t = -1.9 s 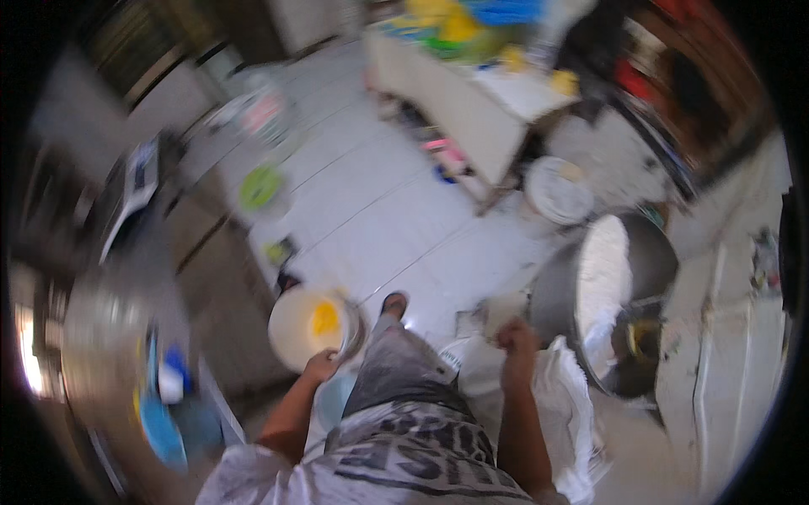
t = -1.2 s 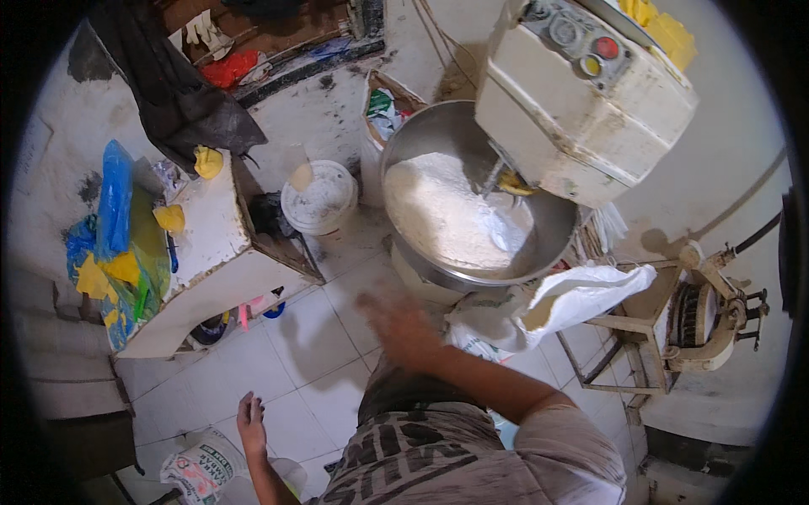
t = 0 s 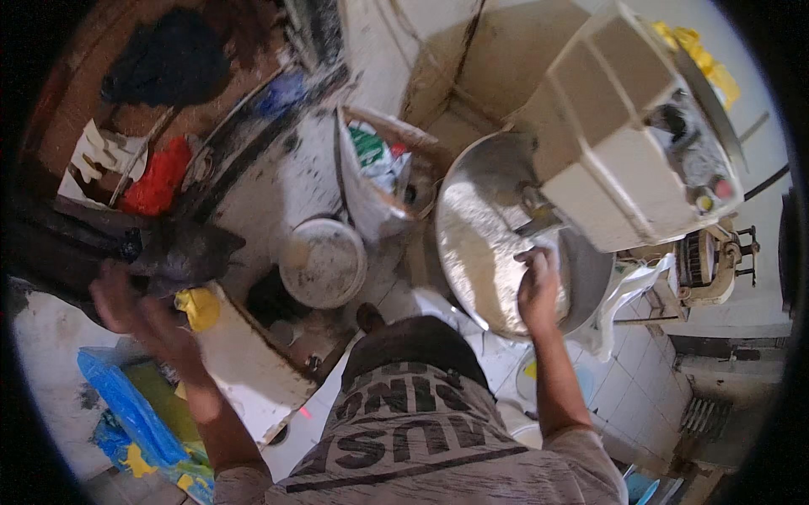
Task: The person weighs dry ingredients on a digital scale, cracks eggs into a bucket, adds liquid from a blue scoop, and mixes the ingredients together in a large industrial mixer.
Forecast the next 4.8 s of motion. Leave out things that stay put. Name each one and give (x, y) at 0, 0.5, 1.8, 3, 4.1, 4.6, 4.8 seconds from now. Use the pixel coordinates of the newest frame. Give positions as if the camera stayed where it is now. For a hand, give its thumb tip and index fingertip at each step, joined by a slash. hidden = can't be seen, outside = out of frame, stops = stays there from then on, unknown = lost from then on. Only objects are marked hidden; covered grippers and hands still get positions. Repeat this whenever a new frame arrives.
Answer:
right hand: (531, 265)/(527, 261) outside unknown

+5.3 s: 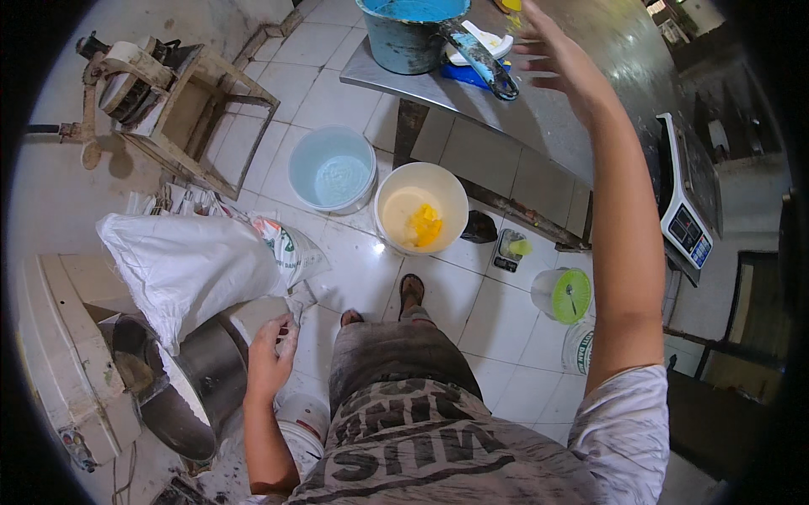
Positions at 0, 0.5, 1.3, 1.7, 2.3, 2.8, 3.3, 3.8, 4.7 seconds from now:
blue scoop with dark handle: (411, 28) (418, 10) (331, 155) (346, 154) (333, 175) (334, 163) (359, 156) (427, 198) (451, 197)
left hand: (290, 333)/(286, 319) (261, 317)/(258, 305) (284, 316)/(281, 307) (315, 319)/(312, 312) (307, 313)/(304, 305) (310, 299)/(307, 291) (306, 228)/(310, 228) (321, 215)/(328, 218) (301, 222)/(309, 223)
right hand: (523, 9)/(519, 33) (436, 34)/(433, 47) (342, 183)/(349, 182) (356, 183)/(361, 180) (337, 196)/(342, 196) (338, 189)/(344, 191) (357, 194)/(361, 191) (420, 235)/(423, 232) (425, 230)/(433, 228)

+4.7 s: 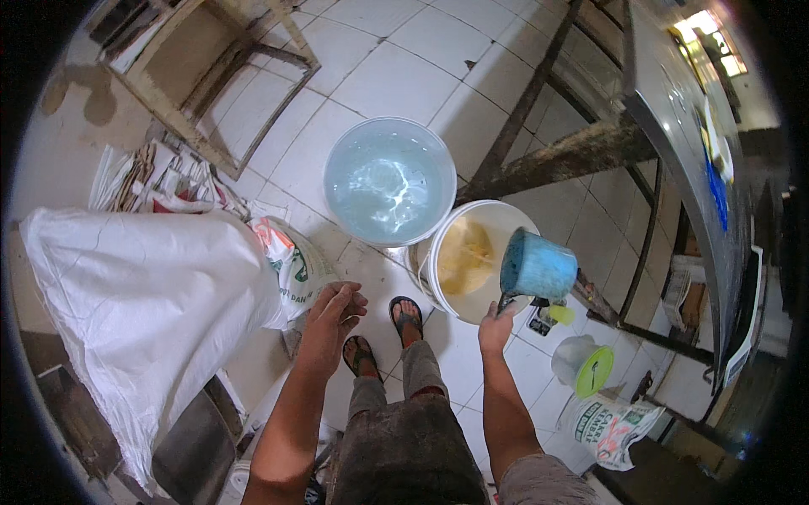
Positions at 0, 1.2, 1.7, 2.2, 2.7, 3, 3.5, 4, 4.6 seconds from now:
blue scoop with dark handle: (537, 266) (371, 183) (380, 172) (481, 210) (513, 269) (520, 274) (482, 203) (391, 185) (374, 182)
left hand: (345, 288)/(357, 289) (310, 318)/(322, 320) (319, 334)/(331, 335) (336, 300)/(348, 302) (357, 307)/(365, 309) (361, 303)/(369, 306) (320, 316)/(331, 315) (316, 344)/(327, 346) (315, 340)/(327, 341)
right hand: (497, 303)/(506, 301) (379, 220)/(390, 217) (385, 221)/(394, 218) (473, 286)/(474, 277) (491, 313)/(498, 310) (497, 326)/(501, 322) (481, 255)/(472, 261) (400, 220)/(406, 218) (384, 221)/(392, 218)

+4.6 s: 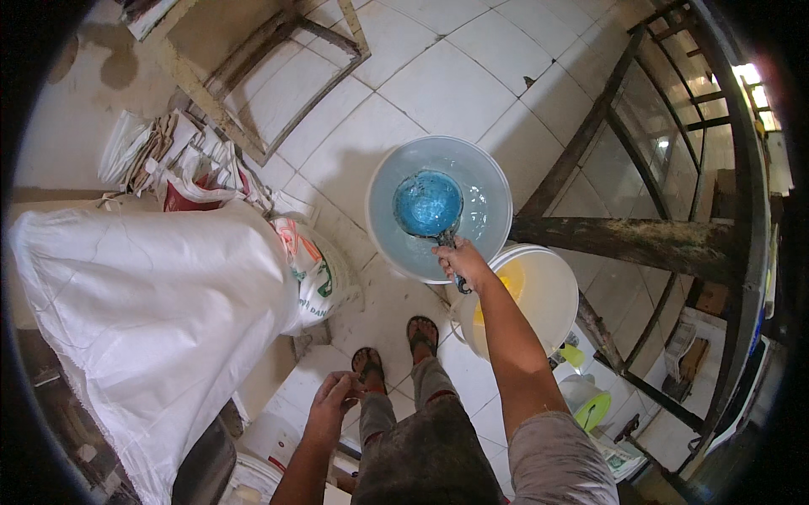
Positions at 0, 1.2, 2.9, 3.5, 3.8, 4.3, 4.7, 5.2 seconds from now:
blue scoop with dark handle: (427, 205) (547, 311) (419, 214) (427, 203) (450, 205) (557, 293) (553, 316) (554, 314)
left hand: (345, 378)/(356, 378) (375, 404)/(381, 402) (350, 382)/(361, 382) (350, 386)/(361, 384) (351, 400)/(362, 396) (370, 415)/(378, 410) (372, 414)/(382, 412) (372, 405)/(381, 402)
right hand: (433, 251)/(439, 246) (524, 358)/(528, 353) (417, 248)/(424, 247) (430, 251)/(439, 249) (441, 266)/(448, 262) (526, 358)/(529, 350) (523, 358)/(530, 352) (514, 352)/(519, 350)

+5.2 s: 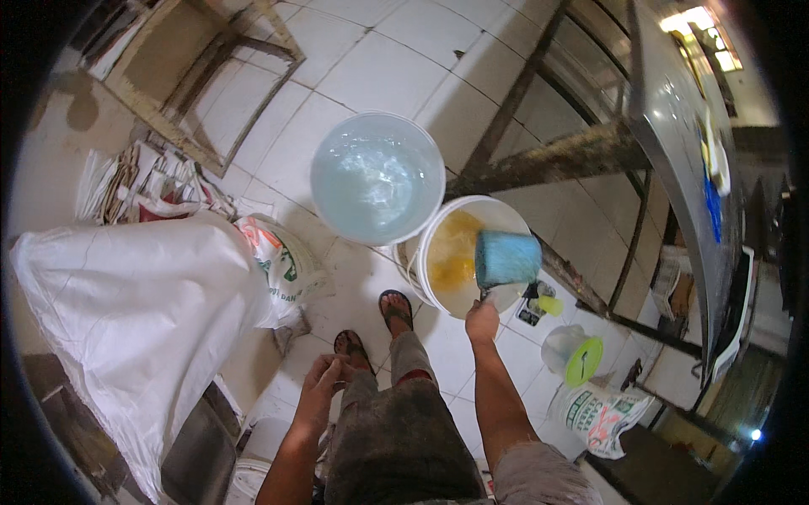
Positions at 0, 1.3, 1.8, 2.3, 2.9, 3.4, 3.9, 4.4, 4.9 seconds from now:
blue scoop with dark handle: (507, 259) (371, 176) (388, 175) (489, 220) (511, 267) (481, 254) (390, 188) (381, 193) (381, 193)
left hand: (334, 363)/(343, 361) (314, 365)/(326, 363) (314, 378)/(326, 376) (326, 388)/(336, 384) (324, 383)/(333, 381) (365, 369)/(367, 366) (430, 287)/(430, 273) (439, 224)/(451, 205) (428, 223)/(445, 200)
right hand: (476, 303)/(481, 299) (382, 223)/(388, 212) (383, 232)/(391, 229) (459, 300)/(463, 289) (483, 318)/(486, 314) (466, 310)/(471, 301) (395, 221)/(394, 224) (534, 289)/(522, 279) (511, 286)/(501, 278)

